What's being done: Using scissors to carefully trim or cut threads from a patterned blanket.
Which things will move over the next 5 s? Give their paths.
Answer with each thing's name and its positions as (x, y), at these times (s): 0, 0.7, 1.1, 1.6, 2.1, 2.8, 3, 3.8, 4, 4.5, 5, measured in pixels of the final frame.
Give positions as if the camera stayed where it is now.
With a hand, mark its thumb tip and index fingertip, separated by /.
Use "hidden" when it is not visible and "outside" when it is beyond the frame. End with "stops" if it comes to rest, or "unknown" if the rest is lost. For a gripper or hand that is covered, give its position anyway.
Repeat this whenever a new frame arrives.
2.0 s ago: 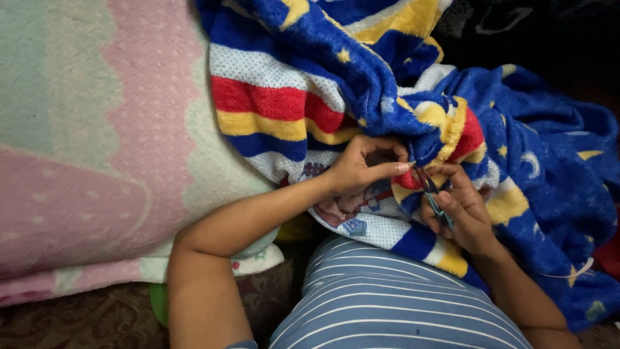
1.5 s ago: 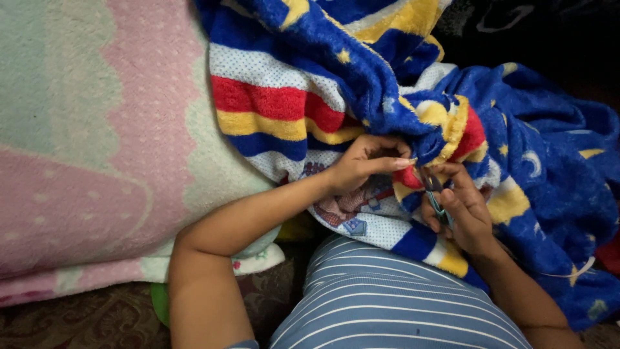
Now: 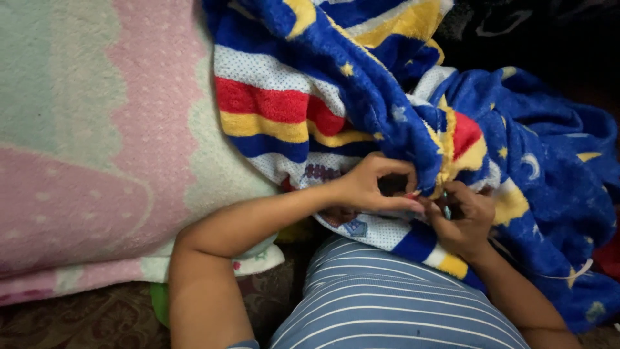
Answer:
blue star-patterned fleece blanket with colorful stripes: (419, 150) (418, 149) (415, 141) (414, 139) stops
small teal-handled thread scissors: (446, 207) (448, 204) (426, 204) (430, 198) (433, 199) (437, 197) (437, 196) (434, 194) (435, 193) (438, 194) (431, 202)
left hand: (421, 207)/(414, 197) (415, 184)/(409, 183) (412, 172)/(406, 173) (413, 169)/(407, 168) (413, 165)/(405, 161) (411, 161)/(405, 155) (413, 163)/(406, 156) (414, 164)/(410, 155) (414, 166)/(412, 159) (413, 175)/(413, 165) (413, 173)/(410, 165)
right hand: (424, 197)/(439, 192) (431, 195)/(442, 191) (439, 207)/(418, 189) (439, 197)/(424, 178) (440, 198)/(422, 168) (450, 196)/(432, 167) (446, 197)/(430, 169) (440, 194)/(429, 168) (438, 192)/(429, 168) (444, 190)/(432, 168) (417, 208)/(426, 203)

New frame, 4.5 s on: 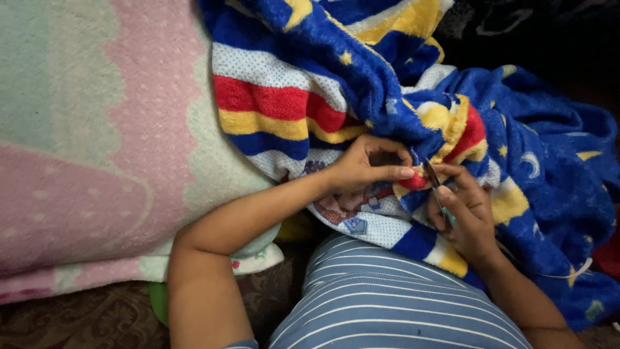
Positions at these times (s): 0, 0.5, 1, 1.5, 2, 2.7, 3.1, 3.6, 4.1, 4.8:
blue star-patterned fleece blanket with colorful stripes: (416, 134) (414, 134) (419, 149) (419, 146) (416, 137) stops
small teal-handled thread scissors: (438, 192) (430, 201) (448, 208) (453, 199) (434, 217) (437, 206) (436, 208) (431, 201) (426, 196) (459, 205)
left hand: (412, 174)/(413, 164) (412, 171)/(410, 163) (422, 202)/(408, 196) (416, 188)/(412, 188) (415, 174)/(411, 172) (410, 171)/(410, 172) (413, 175)/(411, 171) (413, 177)/(414, 174) stops
right hand: (444, 189)/(432, 167) (416, 207)/(426, 202) (424, 194)/(437, 195) (428, 182)/(436, 194) (450, 210)/(419, 217) (449, 195)/(416, 208) (445, 197)/(415, 208) (436, 195)/(418, 206) (432, 194)/(419, 208) (443, 201)/(441, 196)

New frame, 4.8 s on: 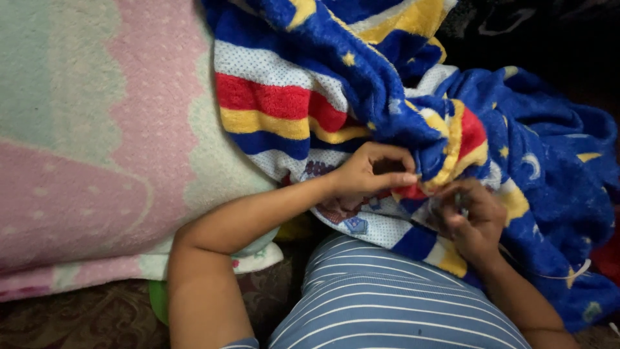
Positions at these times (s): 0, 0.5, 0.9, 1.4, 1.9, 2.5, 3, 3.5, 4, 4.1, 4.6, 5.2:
blue star-patterned fleece blanket with colorful stripes: (418, 139) (422, 150) (423, 152) (421, 146) (419, 140) stops
small teal-handled thread scissors: (461, 206) (453, 205) (450, 205) (453, 200) (462, 202) (438, 199) (440, 196) (433, 202) (451, 209) (440, 206) (440, 198) (434, 196)
left hand: (416, 181)/(416, 175) (425, 200)/(410, 197) (415, 192)/(415, 187) (421, 179)/(415, 184) (416, 170)/(412, 174) (417, 161)/(415, 167) (417, 159)/(414, 168) (415, 160)/(412, 170) (415, 166)/(411, 173) (414, 167)/(412, 174) (415, 169)/(410, 172) (409, 158)/(409, 171)
right hand: (445, 202)/(443, 196) (430, 189)/(443, 205) (431, 189)/(441, 202) (427, 187)/(444, 200) (449, 197)/(454, 190) (451, 195)/(430, 173) (452, 189)/(429, 167) (443, 197)/(422, 173) (459, 203)/(439, 172) (451, 205)/(428, 173) (453, 195)/(428, 160) (448, 191)/(426, 156)

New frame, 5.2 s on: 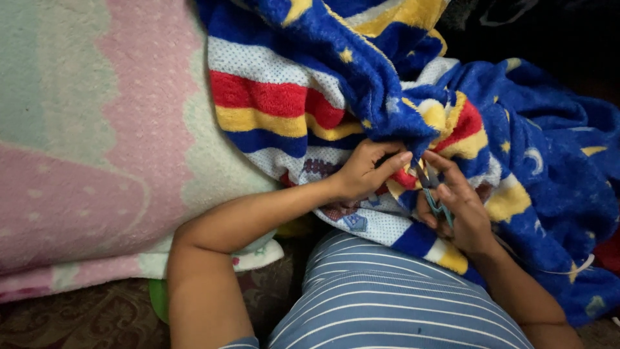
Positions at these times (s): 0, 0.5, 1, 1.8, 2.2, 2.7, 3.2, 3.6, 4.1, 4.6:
blue star-patterned fleece blanket with colorful stripes: (415, 131) (414, 130) (414, 128) (414, 128) (414, 130) (414, 130) (411, 128) (414, 139) (416, 145) (420, 142)
small teal-handled thread scissors: (433, 193) (435, 210) (432, 193) (429, 192) (428, 192) (428, 191) (439, 203) (456, 200) (442, 207) (496, 220)
left hand: (407, 154)/(407, 167) (407, 156)/(408, 164) (405, 150)/(408, 165) (409, 150)/(413, 164) (408, 151)/(410, 166) (406, 152)/(410, 168) (401, 155)/(403, 157) (418, 194)/(405, 142) (422, 195)/(406, 151) (437, 213)/(458, 199)
right hand: (447, 188)/(424, 152) (440, 203)/(422, 167) (440, 190)/(420, 156) (435, 188)/(424, 156) (432, 188)/(423, 156) (430, 187)/(426, 156) (437, 209)/(429, 177) (418, 204)/(439, 176) (410, 195)/(425, 184) (458, 214)/(467, 205)

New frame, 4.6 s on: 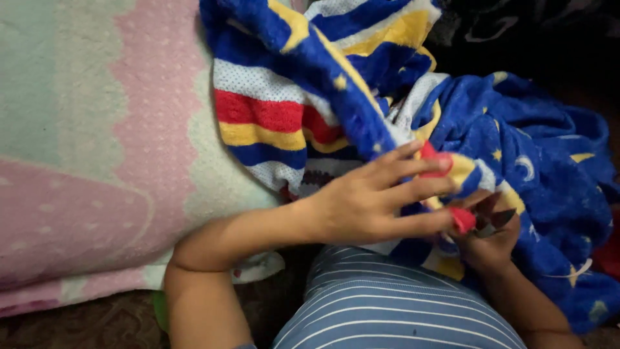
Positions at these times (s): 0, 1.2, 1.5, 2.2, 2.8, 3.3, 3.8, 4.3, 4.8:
small teal-handled thread scissors: (489, 223) (519, 199) (486, 226) (444, 194) (457, 200) (451, 205) (502, 173) (494, 152) (483, 220)
left hand: (429, 216)/(447, 202) (426, 210)/(424, 183) (410, 214)/(427, 204) (414, 193)/(395, 196) (411, 169)/(395, 163) (404, 174)/(400, 169) (417, 177)/(411, 183) (415, 176)/(411, 185) (411, 171)/(404, 181)
right hand: (452, 218)/(461, 210) (474, 201)/(497, 182) (450, 237)/(466, 198) (403, 192)/(409, 158) (418, 180)/(437, 165) (413, 184)/(436, 172) (442, 162)/(467, 160) (443, 163)/(460, 153) (499, 199)/(450, 199)

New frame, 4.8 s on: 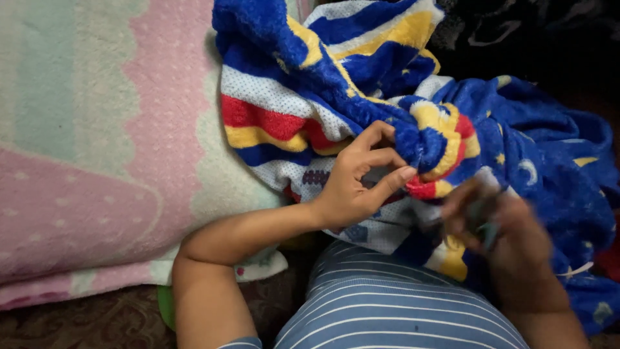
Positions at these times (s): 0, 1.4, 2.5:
small teal-handled thread scissors: (483, 221) (475, 209) (444, 198)
left hand: (412, 171)/(406, 181) (407, 172)/(402, 186) (412, 184)/(406, 180)
right hand: (500, 200)/(451, 200) (432, 206)/(442, 198) (420, 188)/(435, 185)

